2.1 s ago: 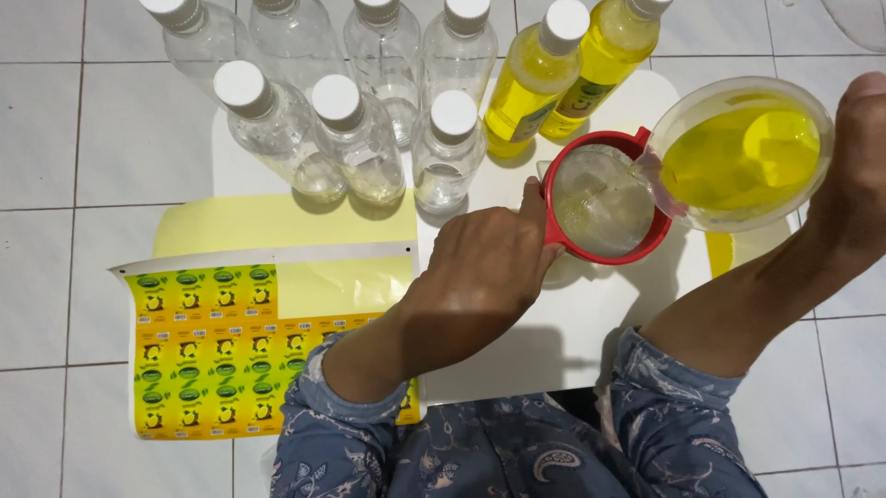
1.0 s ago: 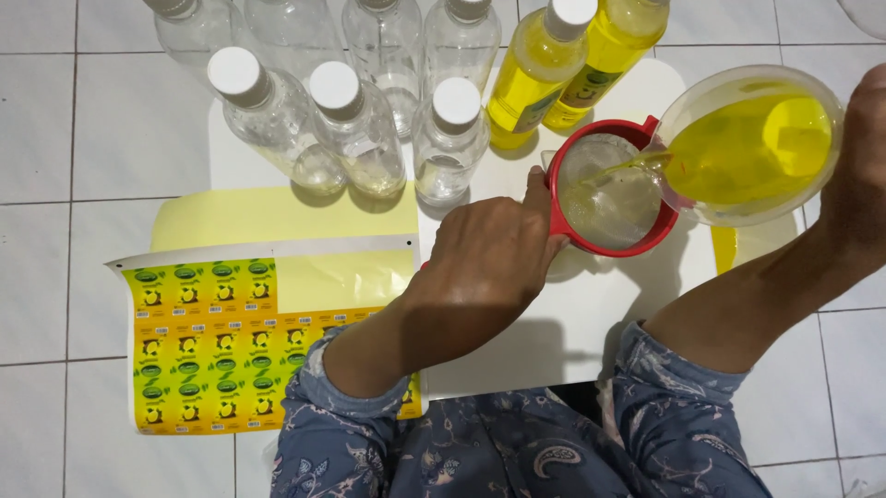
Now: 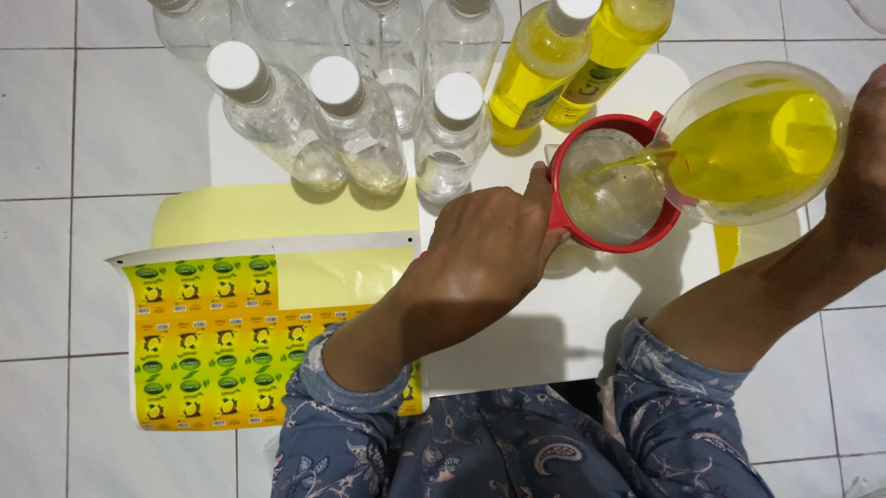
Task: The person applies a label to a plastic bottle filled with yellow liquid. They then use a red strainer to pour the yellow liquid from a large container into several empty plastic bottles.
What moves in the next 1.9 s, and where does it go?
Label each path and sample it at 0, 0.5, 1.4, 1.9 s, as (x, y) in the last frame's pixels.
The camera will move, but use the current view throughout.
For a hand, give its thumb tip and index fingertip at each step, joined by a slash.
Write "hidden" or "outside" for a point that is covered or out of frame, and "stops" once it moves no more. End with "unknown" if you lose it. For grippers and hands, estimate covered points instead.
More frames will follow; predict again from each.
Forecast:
right hand: (853, 70)/(853, 87) (852, 73)/(852, 92) (884, 56)/(856, 92) (852, 64)/(860, 75)

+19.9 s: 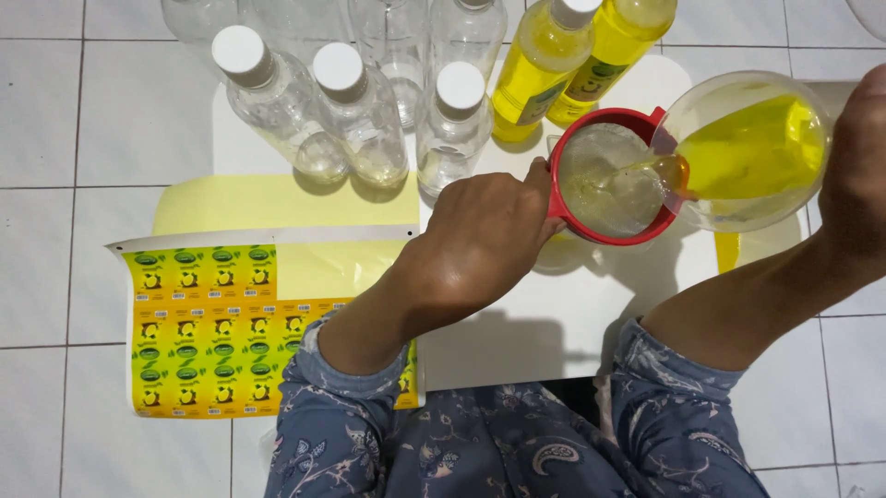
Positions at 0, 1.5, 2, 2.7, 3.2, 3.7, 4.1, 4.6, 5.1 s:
red plastic strainer: (616, 177) (616, 174) (617, 175) (617, 176) (616, 175) (614, 167) (612, 129) (598, 163) (627, 134)
large clear measuring jug: hidden (741, 151) (739, 152) (738, 154) (739, 153) (780, 134) (797, 143) (774, 183) (763, 183)
left hand: (560, 218)/(529, 185) (562, 216)/(529, 187) (564, 215)/(529, 191) (563, 216)/(529, 191) (562, 217)/(528, 187) (551, 206)/(533, 174) (553, 185)/(521, 173) (554, 213)/(520, 175) (569, 205)/(548, 136)

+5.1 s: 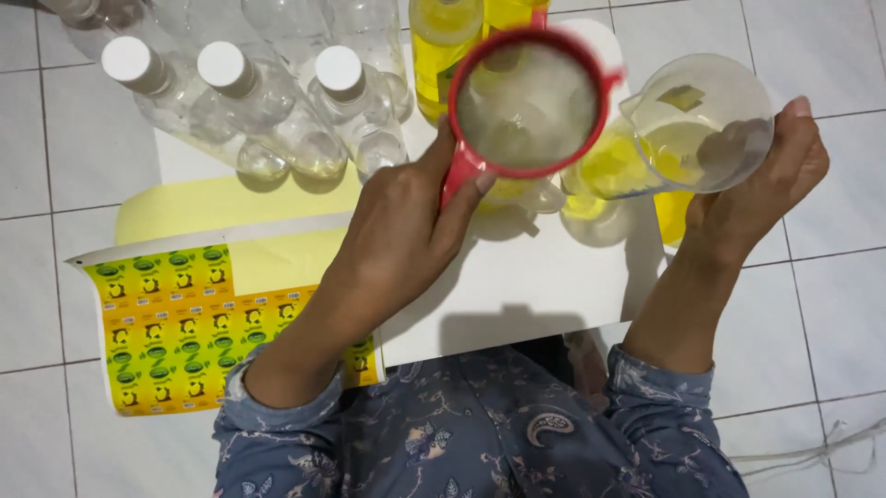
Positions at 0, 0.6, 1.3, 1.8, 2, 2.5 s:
red plastic strainer: (529, 102) (749, 131) (689, 113) (696, 111) (700, 107) (678, 107)
large clear measuring jug: (674, 138) (658, 171) (629, 149) (633, 145) stops
left hand: (481, 178)/(458, 112) (715, 258)/(688, 139) (701, 239)/(704, 139) (704, 242)/(693, 136) (701, 256)/(693, 145) (579, 233)/(573, 226)
right hand: (804, 120)/(782, 132) (829, 137)/(772, 163) (717, 125)/(710, 147) (748, 118)/(724, 127) (779, 138)/(765, 137) (623, 166)/(630, 170)

